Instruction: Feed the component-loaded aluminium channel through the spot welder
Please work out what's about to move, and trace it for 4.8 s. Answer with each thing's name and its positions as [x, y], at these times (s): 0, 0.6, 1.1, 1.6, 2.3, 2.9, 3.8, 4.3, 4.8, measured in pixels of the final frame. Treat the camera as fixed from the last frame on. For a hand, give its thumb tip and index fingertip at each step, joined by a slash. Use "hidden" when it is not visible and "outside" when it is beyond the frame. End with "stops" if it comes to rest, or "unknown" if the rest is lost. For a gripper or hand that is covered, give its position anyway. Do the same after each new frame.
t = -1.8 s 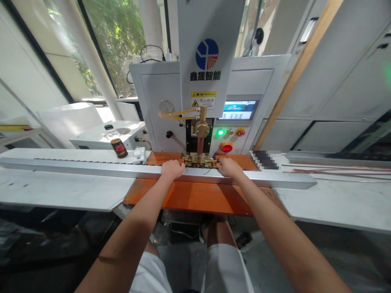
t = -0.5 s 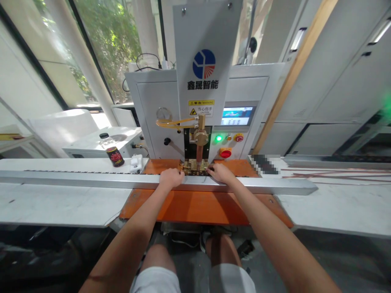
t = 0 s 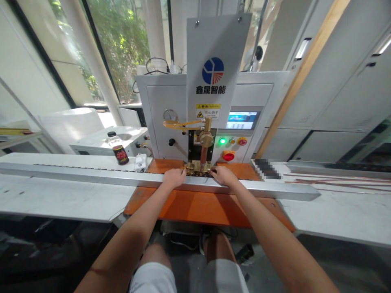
left hand: [186, 169]/[181, 176] [177, 166]/[174, 172] [178, 172]/[173, 177] stops

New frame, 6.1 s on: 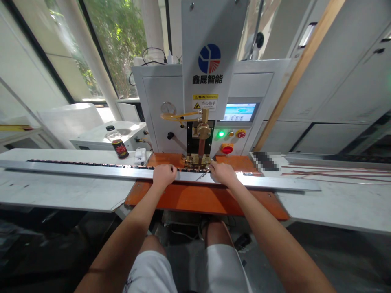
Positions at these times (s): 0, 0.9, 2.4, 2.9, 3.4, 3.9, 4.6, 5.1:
left hand: [174, 167]/[171, 171] [175, 166]/[172, 171] [177, 167]/[175, 171] [179, 167]/[176, 171] stops
right hand: [210, 166]/[212, 166] [212, 166]/[213, 166] [215, 166]/[217, 166] [217, 166]/[219, 167] [218, 166]/[220, 166] stops

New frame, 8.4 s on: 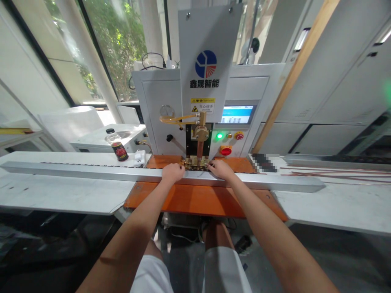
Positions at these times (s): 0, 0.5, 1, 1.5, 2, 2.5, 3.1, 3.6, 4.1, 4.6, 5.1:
left hand: [183, 166]/[178, 171] [178, 160]/[182, 165] [176, 165]/[173, 170] [175, 166]/[171, 171] stops

